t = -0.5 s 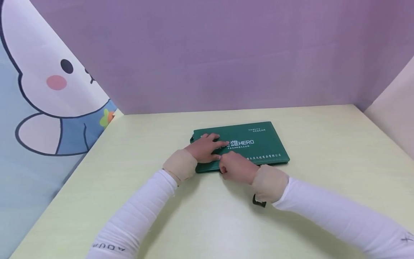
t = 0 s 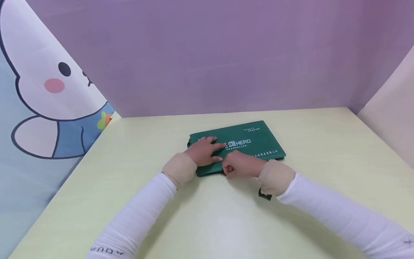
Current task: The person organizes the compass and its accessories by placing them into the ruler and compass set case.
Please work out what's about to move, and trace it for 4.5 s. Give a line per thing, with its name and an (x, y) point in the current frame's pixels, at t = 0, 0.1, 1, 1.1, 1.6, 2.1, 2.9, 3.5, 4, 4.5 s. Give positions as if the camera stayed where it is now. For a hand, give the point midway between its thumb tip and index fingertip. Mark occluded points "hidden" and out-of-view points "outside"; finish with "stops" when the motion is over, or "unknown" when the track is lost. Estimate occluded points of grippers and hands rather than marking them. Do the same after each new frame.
left hand: (223, 152) (223, 152) (225, 165) (226, 165) (230, 163) (234, 161) stops
right hand: (227, 177) (232, 176) (271, 159) (272, 158) (273, 156) (272, 159) (278, 176) (278, 182) (265, 185) (245, 183)

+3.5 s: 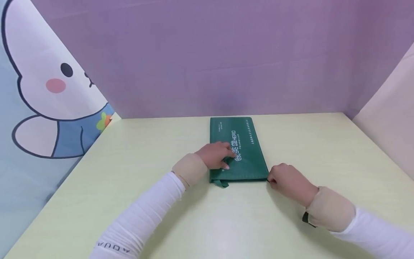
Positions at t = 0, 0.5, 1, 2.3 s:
right hand: (274, 185) (261, 187) (242, 185) (220, 185)

